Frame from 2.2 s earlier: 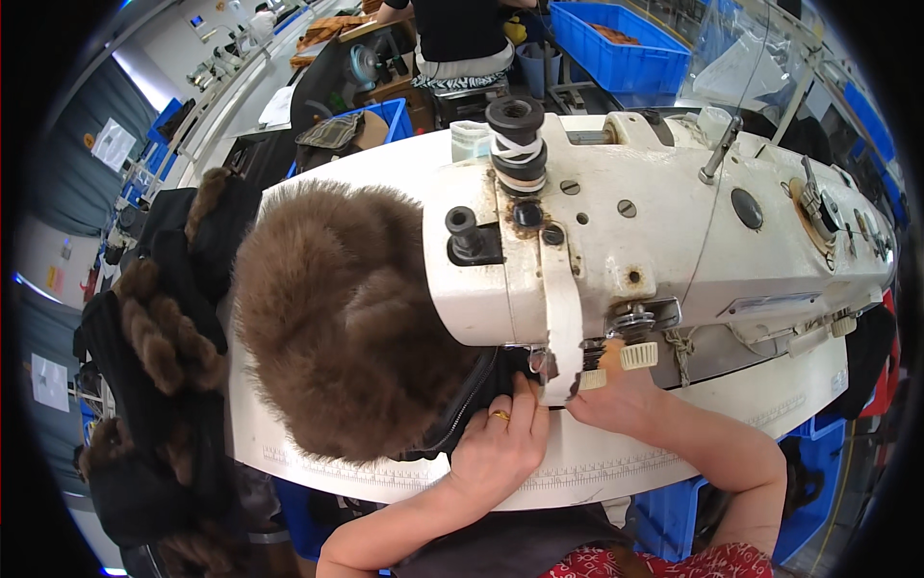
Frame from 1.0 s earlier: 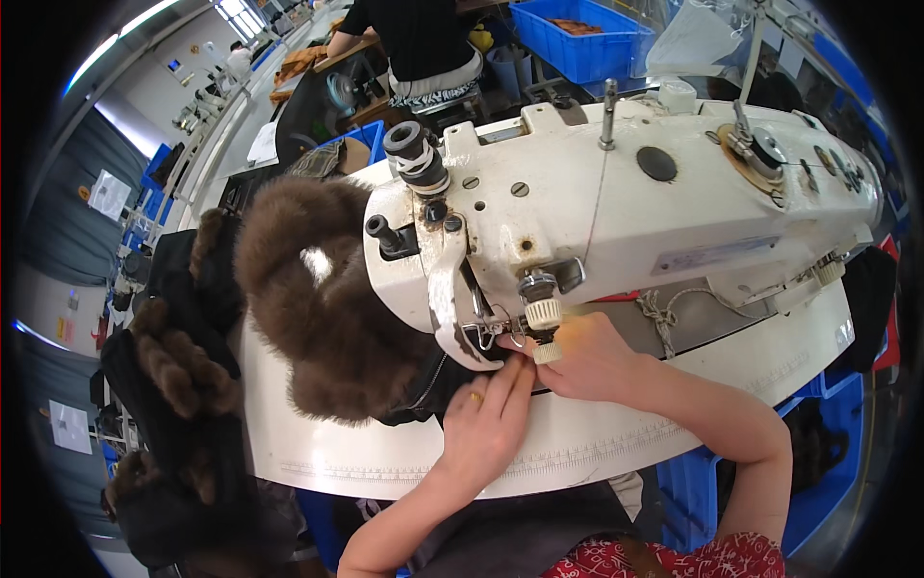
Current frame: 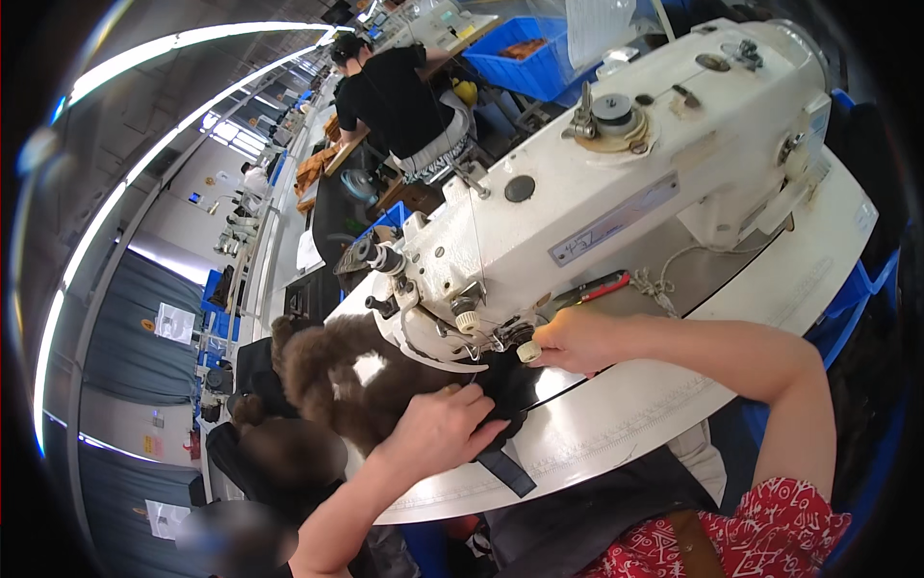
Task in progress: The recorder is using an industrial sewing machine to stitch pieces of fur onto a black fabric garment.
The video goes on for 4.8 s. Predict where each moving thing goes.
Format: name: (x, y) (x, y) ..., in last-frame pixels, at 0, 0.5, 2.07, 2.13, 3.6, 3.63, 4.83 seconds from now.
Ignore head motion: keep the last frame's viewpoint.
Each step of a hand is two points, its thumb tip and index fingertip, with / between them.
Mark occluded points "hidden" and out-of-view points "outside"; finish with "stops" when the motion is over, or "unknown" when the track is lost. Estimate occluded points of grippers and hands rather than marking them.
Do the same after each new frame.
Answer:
black fabric hat with brown fur trim: (397, 383) (393, 402) (400, 387) (398, 386) (398, 392) (400, 393) (400, 418)
left hand: (499, 427)/(487, 414) (504, 437)/(499, 423) (504, 437)/(494, 409) (498, 450)/(492, 411) (518, 404)/(504, 394) (515, 409)/(504, 400) (509, 410)/(500, 404)
right hand: (530, 367)/(562, 364) (536, 414)/(537, 401) (523, 396)/(518, 387) (521, 395)/(515, 386) (553, 406)/(550, 387) (553, 406)/(549, 387) (539, 384)/(528, 370)

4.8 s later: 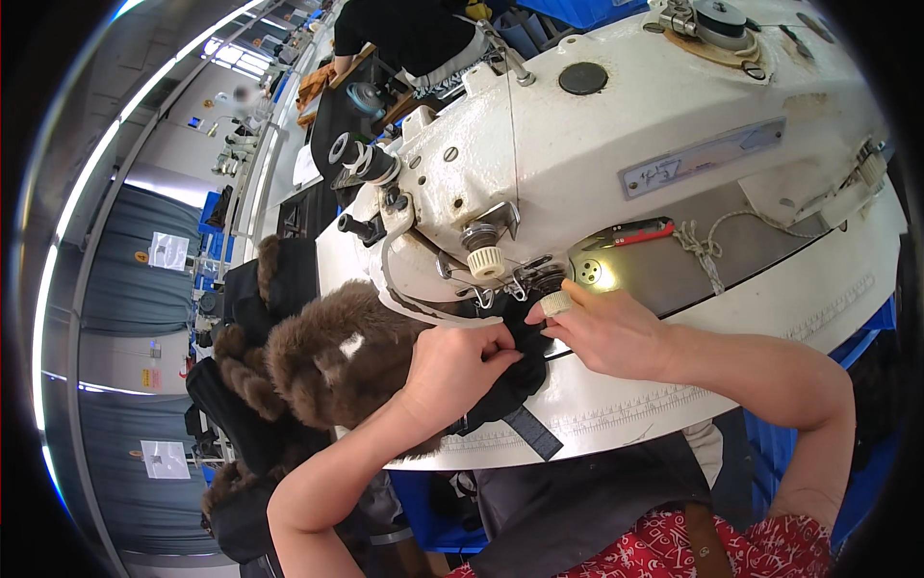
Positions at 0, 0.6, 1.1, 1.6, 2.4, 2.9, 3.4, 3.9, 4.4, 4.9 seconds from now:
black fabric hat with brown fur trim: (390, 361) (386, 360) (383, 354) (378, 347) (392, 322) (411, 323) (418, 321) (418, 313) (395, 323) (390, 325)
left hand: (515, 360)/(505, 352) (510, 355)/(500, 350) (505, 359)/(491, 346) (507, 359)/(491, 348) (523, 354)/(537, 339) (555, 377)/(556, 348) (563, 377)/(560, 344) (568, 379)/(566, 343) (564, 371)/(564, 344) (564, 366)/(562, 336)
right hand: (554, 335)/(543, 317) (554, 324)/(538, 311) (575, 329)/(566, 325) (571, 362)/(560, 355) (534, 380)/(528, 364) (594, 424)/(578, 410) (612, 306)/(581, 296) (606, 327)/(573, 319) (605, 338)/(582, 329) (610, 322)/(603, 311)

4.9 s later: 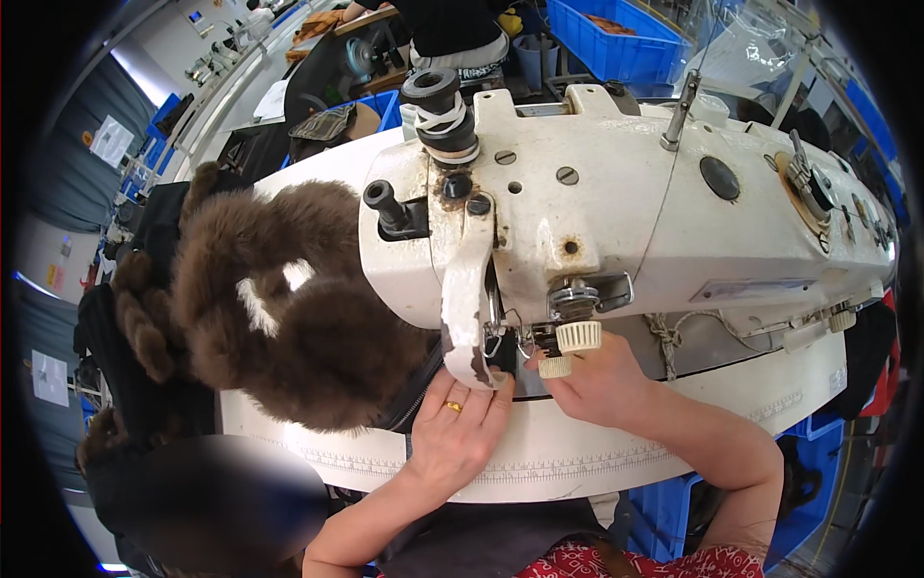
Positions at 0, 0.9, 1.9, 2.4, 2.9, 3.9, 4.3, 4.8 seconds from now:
black fabric hat with brown fur trim: (318, 311) (316, 303) (334, 314) (325, 313) (329, 303) (325, 296) (308, 292) (335, 271)
left hand: (496, 406)/(504, 376) (489, 410)/(491, 405) (508, 419)/(510, 409) (505, 416)/(505, 413) (502, 410)/(500, 406) (509, 402)/(510, 394) (501, 387)/(508, 379) (509, 362)/(508, 360)
right hand: (553, 374)/(551, 362) (525, 412)/(514, 397) (553, 382)/(537, 371) (560, 360)/(561, 352) (529, 374)/(501, 353) (561, 367)/(565, 364) (553, 373)/(555, 369) outside

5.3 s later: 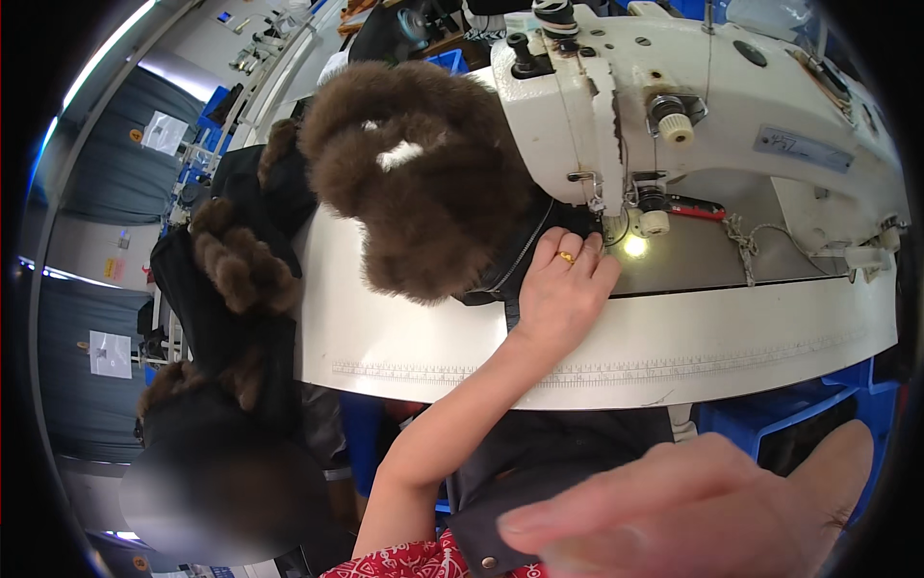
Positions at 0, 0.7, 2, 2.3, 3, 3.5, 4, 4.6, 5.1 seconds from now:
black fabric hat with brown fur trim: (430, 185) (428, 201) (409, 264) (420, 297) (434, 312) (438, 307) (443, 319) (445, 315) (446, 327)
left hand: (604, 278)/(603, 268) (556, 279)/(563, 257) (545, 269)/(544, 252) (539, 271)/(530, 264) (555, 275)/(536, 260) (545, 274)/(524, 263) (553, 273)/(524, 264) (570, 281)/(572, 274) (570, 305)/(572, 296)
right hand: outside/(515, 507) (622, 284)/(624, 282) (593, 265)/(564, 245) (590, 266)/(569, 242) (596, 267)/(582, 245) (605, 273)/(595, 256) (584, 319)/(570, 287) (592, 345)/(601, 311) (612, 302)/(598, 289)

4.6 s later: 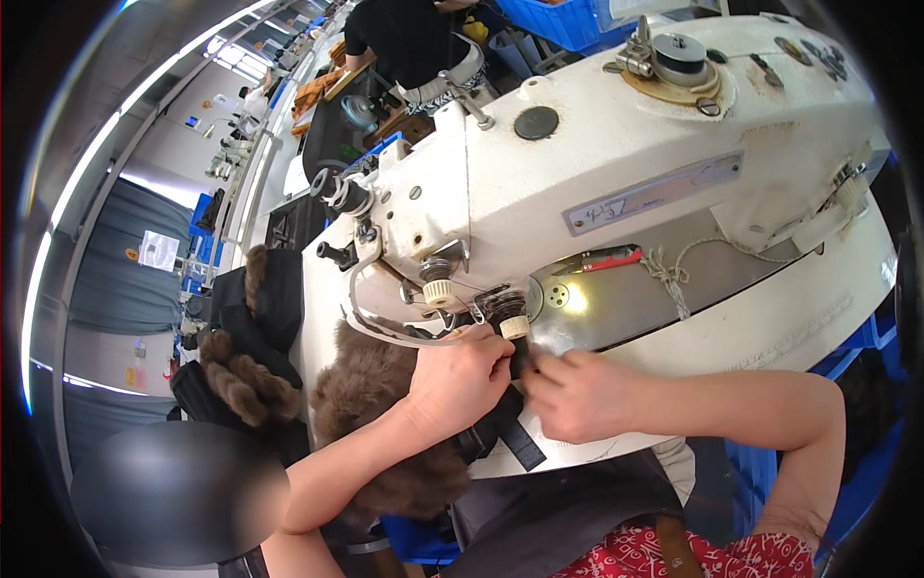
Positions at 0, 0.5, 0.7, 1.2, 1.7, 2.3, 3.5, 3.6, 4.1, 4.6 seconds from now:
black fabric hat with brown fur trim: (404, 412) (408, 421) (409, 403) (410, 407) (413, 402) (416, 415) (416, 442) (405, 443) (405, 449) (412, 451)
left hand: (508, 360)/(509, 353) (505, 386)/(508, 375) (515, 385)/(516, 360) (508, 375)/(515, 348) (512, 354)/(505, 347) (538, 400)/(506, 364) (468, 349)/(467, 324) (461, 348)/(461, 326) (453, 346)/(452, 334) (464, 331)/(474, 319)
right hand: (544, 410)/(546, 378) (557, 366)/(540, 358) (575, 372)/(548, 361) (578, 381)/(544, 364) (581, 367)/(575, 361) (590, 364)/(593, 361) (552, 365)/(520, 342) (548, 368)/(517, 345) (540, 383)/(530, 363) (540, 401)/(535, 379)

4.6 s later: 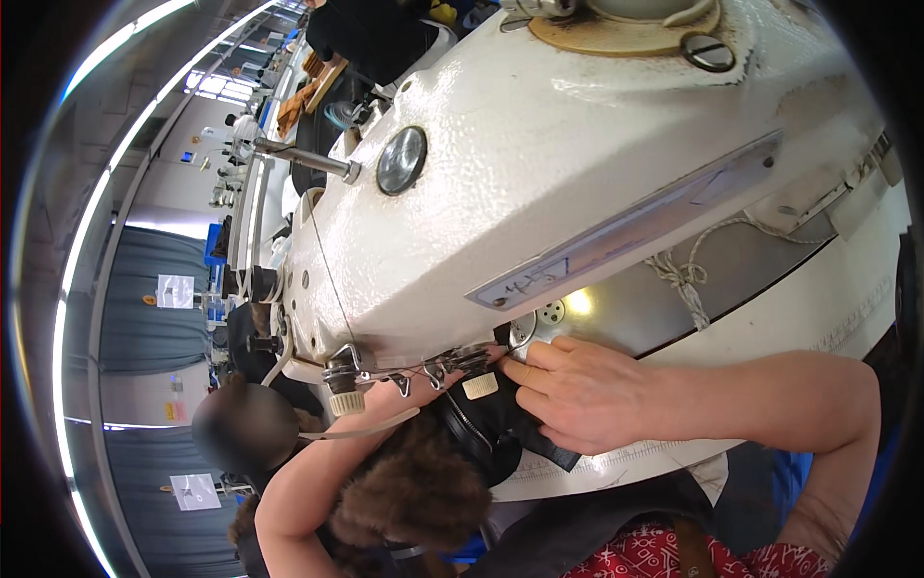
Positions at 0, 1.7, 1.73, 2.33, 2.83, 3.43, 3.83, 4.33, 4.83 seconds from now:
black fabric hat with brown fur trim: (426, 477) (477, 478) (471, 480) (481, 487) (477, 490) (478, 477) (466, 469) (462, 460) (473, 436)
left hand: (466, 348)/(477, 331) (508, 396)/(524, 367) (508, 397)/(526, 369) (510, 372)/(519, 353) (503, 384)/(513, 368) (489, 365)/(507, 338) (489, 360)/(496, 319) (478, 360)/(483, 318) (484, 342)/(503, 318)
right hand: (548, 418)/(541, 396) (602, 395)/(598, 384) (603, 392)/(600, 383) (603, 390)/(606, 379) (600, 388)/(596, 373) (590, 370)/(586, 347) (602, 372)/(600, 363) (581, 370)/(578, 356) (579, 360)/(557, 340)

